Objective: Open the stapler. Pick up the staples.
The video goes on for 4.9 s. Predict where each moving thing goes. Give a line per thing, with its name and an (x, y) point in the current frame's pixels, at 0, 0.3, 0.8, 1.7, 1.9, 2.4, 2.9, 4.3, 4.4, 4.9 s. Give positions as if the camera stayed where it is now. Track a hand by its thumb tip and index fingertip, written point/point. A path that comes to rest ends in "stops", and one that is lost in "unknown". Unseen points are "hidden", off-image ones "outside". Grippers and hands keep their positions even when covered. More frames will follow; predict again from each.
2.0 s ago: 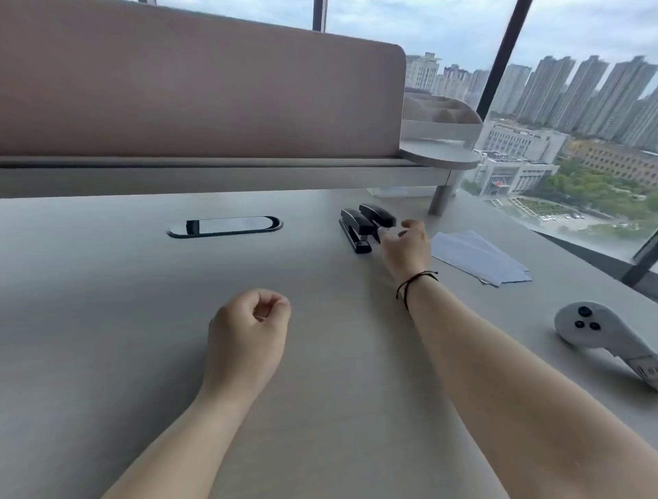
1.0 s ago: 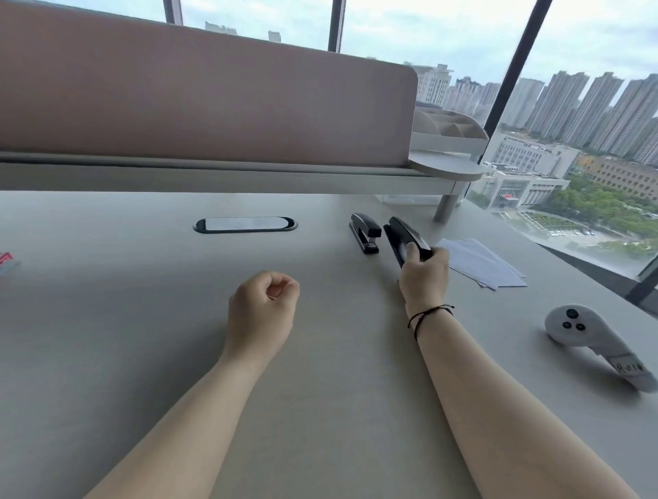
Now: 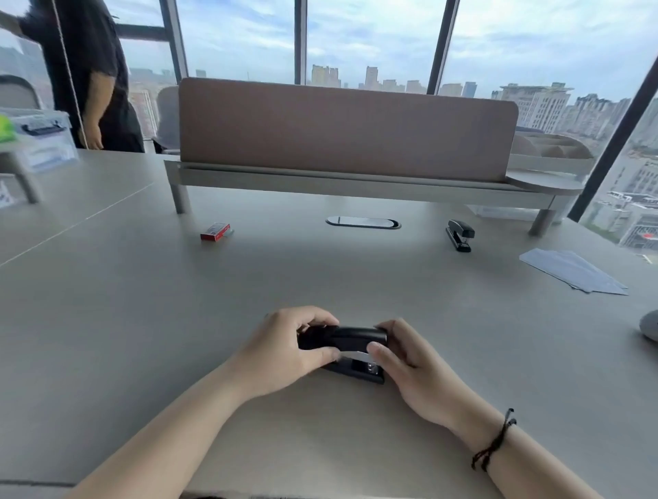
black stapler: (344, 350) (342, 359) (340, 357) (307, 359) (303, 362) (303, 368) (309, 381) stops
silver strip of staples: (229, 235) (229, 235) (229, 235) (229, 235) (229, 235) (229, 235) (229, 235) (228, 233) (228, 233) (242, 250)
left hand: (337, 353)/(338, 330) (343, 369)/(347, 345) (341, 364)/(344, 345) (266, 358)/(259, 309) (267, 372)/(258, 342) (262, 386)/(265, 357) (265, 350)/(270, 325) (205, 257)/(209, 261) (205, 257)/(211, 260) (216, 264)/(219, 265)
right hand: (370, 344)/(369, 342) (364, 359)/(362, 354) (361, 379)/(362, 357) (370, 374)/(371, 361) (369, 375)/(370, 360) (368, 381)/(370, 364) (363, 352)/(366, 349) (221, 233)/(232, 231) (222, 233)/(231, 232) (243, 250)/(247, 252)

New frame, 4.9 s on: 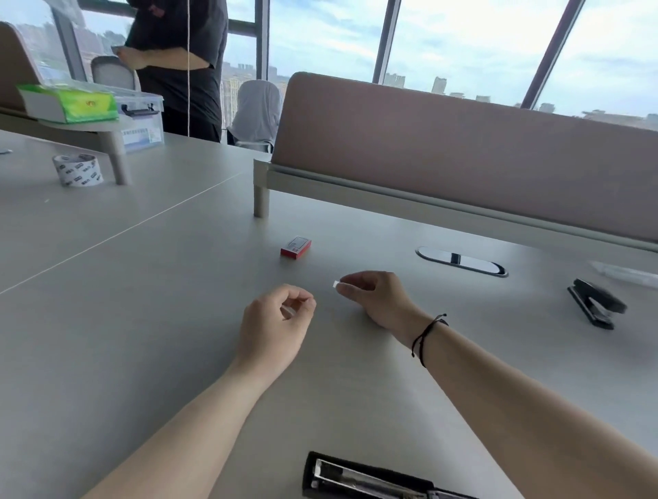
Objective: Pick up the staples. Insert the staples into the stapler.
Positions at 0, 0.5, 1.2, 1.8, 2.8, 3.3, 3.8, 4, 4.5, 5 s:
black stapler: (396, 484) (396, 484) (396, 484) (396, 484) (403, 481) (408, 481) (413, 481) (410, 476) (392, 465) (389, 454)
silver strip of staples: (336, 284) (507, 412) outside outside outside outside outside outside outside hidden
left hand: (309, 301)/(313, 304) (463, 399)/(444, 365) (532, 470)/(543, 463) outside outside outside outside outside outside outside/(440, 440)
right hand: (336, 284)/(338, 286) (481, 380)/(449, 376) (576, 464)/(526, 459) outside outside outside outside outside outside outside

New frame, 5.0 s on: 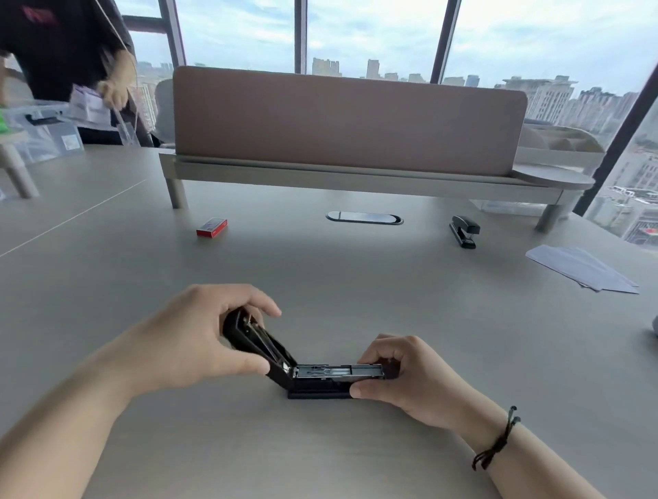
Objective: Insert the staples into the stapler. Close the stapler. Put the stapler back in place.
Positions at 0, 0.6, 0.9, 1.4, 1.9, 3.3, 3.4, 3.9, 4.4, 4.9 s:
black stapler: (296, 368) (339, 362) (343, 367) (342, 372) (343, 373) (349, 373) (350, 374) (358, 361) (404, 316) (434, 268)
left hand: (269, 369)/(279, 318) (344, 370)/(352, 340) (345, 380)/(356, 349) (344, 382)/(349, 358) (344, 382)/(350, 361) (338, 409)/(343, 335) (340, 427)/(342, 343) (348, 406)/(359, 378) (395, 345)/(413, 334) (432, 289)/(438, 282)
right hand: (350, 390)/(360, 382) (349, 392)/(353, 366) (354, 392)/(359, 359) (367, 368)/(378, 358) (367, 372)/(377, 359) (368, 417)/(368, 387) (370, 428)/(368, 393) (372, 406)/(367, 385) (416, 348)/(411, 334) (448, 286)/(442, 286)

